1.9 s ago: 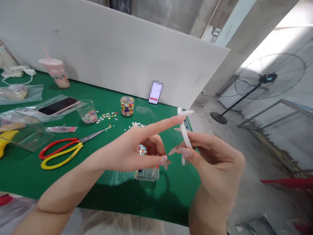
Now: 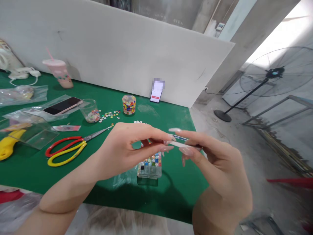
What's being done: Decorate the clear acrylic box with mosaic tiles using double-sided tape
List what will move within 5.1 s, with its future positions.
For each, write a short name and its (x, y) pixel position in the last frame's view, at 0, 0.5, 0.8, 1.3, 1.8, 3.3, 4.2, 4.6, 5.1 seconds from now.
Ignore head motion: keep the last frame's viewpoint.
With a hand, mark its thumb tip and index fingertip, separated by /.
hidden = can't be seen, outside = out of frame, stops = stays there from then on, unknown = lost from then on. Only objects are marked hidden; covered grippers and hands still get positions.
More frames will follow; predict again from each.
white double-sided tape roll: (183, 143) (181, 142) (181, 144) (180, 145) (181, 145) (183, 142) (184, 143) (185, 141) (174, 136)
small red mosaic tile with white back: (166, 143) (169, 145) hidden hidden hidden hidden hidden hidden (160, 130)
left hand: (168, 147)/(174, 143) (167, 146)/(171, 144) (166, 146)/(171, 147) (164, 149)/(172, 149) (164, 150)/(171, 151) (169, 144)/(175, 142) (172, 146)/(175, 143) (174, 145)/(175, 145) (166, 132)/(167, 121)
right hand: (182, 145)/(174, 133) (184, 147)/(184, 123) (185, 148)/(186, 123) (182, 151)/(181, 130) (185, 154)/(185, 129) (185, 149)/(186, 125) (185, 154)/(187, 127) (186, 156)/(188, 130) (176, 147)/(184, 121)

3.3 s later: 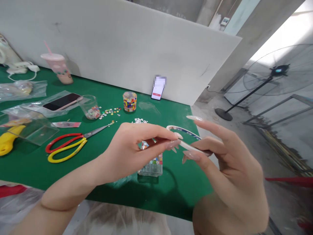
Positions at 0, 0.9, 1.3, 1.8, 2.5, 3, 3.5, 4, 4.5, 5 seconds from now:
white double-sided tape roll: (188, 140) (191, 141) (191, 140) (180, 134) (183, 114) (165, 131) (162, 132) stops
small red mosaic tile with white back: hidden hidden hidden (164, 128) hidden hidden hidden (163, 119) stops
left hand: (173, 142)/(179, 141) (177, 144)/(180, 142) (179, 144)/(180, 144) (171, 130)/(173, 118) (113, 81)/(117, 70) (126, 84)/(131, 75) (153, 105)/(157, 96) (168, 119)/(165, 105) (165, 120)/(168, 108) (159, 125)/(167, 113)
right hand: (190, 148)/(192, 123) (190, 153)/(194, 125) (191, 155)/(194, 127) (180, 146)/(191, 118) (178, 121)/(186, 107) (161, 135)/(158, 130) (167, 119)/(162, 115) (162, 121)/(155, 114) (167, 121)/(154, 118) (166, 128)/(153, 123)

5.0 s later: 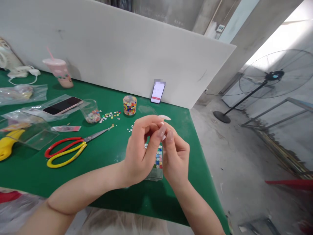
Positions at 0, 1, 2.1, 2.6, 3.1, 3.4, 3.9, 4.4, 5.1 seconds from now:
left hand: (160, 131)/(168, 120) (150, 110)/(146, 123) (135, 221)/(136, 213) (134, 227)/(132, 229) outside outside (160, 117)/(161, 131) (165, 127)/(178, 110) (162, 140)/(184, 107)
right hand: (167, 134)/(154, 129) (193, 112)/(182, 120) (178, 171)/(177, 198) (177, 158)/(175, 180) (200, 157)/(188, 197) (196, 142)/(188, 174) (174, 140)/(167, 159) (160, 135)/(153, 142) (160, 144)/(152, 154)

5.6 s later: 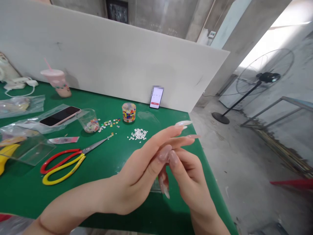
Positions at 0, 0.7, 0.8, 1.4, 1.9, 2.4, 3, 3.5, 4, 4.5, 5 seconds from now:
small red mosaic tile with white back: hidden hidden hidden (178, 156) (174, 154) (176, 164) stops
left hand: (166, 154)/(189, 124) (180, 171)/(197, 132) (180, 171)/(194, 130) (166, 164)/(171, 172) (162, 159)/(166, 174) (163, 164)/(160, 179) (171, 170)/(159, 178) (173, 171)/(161, 180) (175, 170)/(164, 182) (170, 169)/(162, 179) (169, 171)/(162, 181)
right hand: (167, 153)/(161, 179) (178, 153)/(166, 169) (178, 151)/(169, 168) (178, 153)/(176, 168) (172, 154)/(178, 173) (175, 157)/(178, 180) (183, 155)/(174, 181) (179, 154)/(179, 180) (182, 154)/(175, 180) (179, 151)/(177, 177) (178, 153)/(177, 179)

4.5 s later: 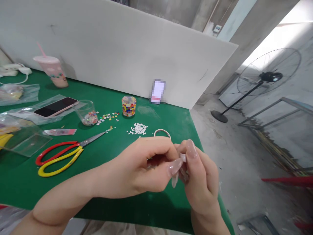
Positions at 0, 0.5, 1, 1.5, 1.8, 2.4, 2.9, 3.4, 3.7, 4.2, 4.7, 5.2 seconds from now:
left hand: (174, 165)/(166, 174) (173, 166)/(166, 177) (177, 169)/(162, 177) (172, 170)/(164, 180) (177, 172)/(164, 180) (175, 173)/(164, 180) (173, 171)/(164, 181) (167, 169)/(162, 180) (172, 170)/(162, 178) (166, 169)/(163, 179) (170, 168)/(165, 180) (168, 170)/(165, 181)
right hand: (186, 145)/(183, 173) (185, 147)/(182, 175) (182, 149)/(179, 175) (187, 147)/(184, 177) (187, 147)/(183, 177) (185, 149)/(184, 176) (185, 148)/(181, 180) (182, 149)/(179, 176) (182, 148)/(180, 174) (183, 146)/(180, 177) stops

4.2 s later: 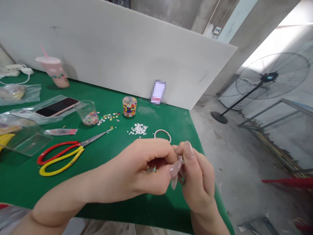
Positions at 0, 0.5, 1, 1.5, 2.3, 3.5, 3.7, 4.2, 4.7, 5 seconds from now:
small red mosaic tile with white back: (180, 159) (180, 159) (180, 160) (179, 162) (175, 156) (178, 153) (178, 152) (179, 152) (180, 152) hidden
left hand: (166, 168)/(163, 178) (171, 168)/(166, 178) (169, 169)/(165, 180) (173, 169)/(162, 181) (161, 160)/(160, 179) (175, 158)/(160, 171) (171, 149)/(161, 170) (168, 147)/(161, 172) (161, 123)/(150, 140) (144, 126)/(139, 129)
right hand: (183, 146)/(180, 176) (184, 145)/(179, 176) (183, 146)/(179, 177) (181, 150)/(177, 178) (173, 152)/(178, 171) (179, 143)/(176, 172) (181, 143)/(171, 168) (178, 142)/(171, 170) (181, 141)/(184, 170) (160, 145)/(173, 163)

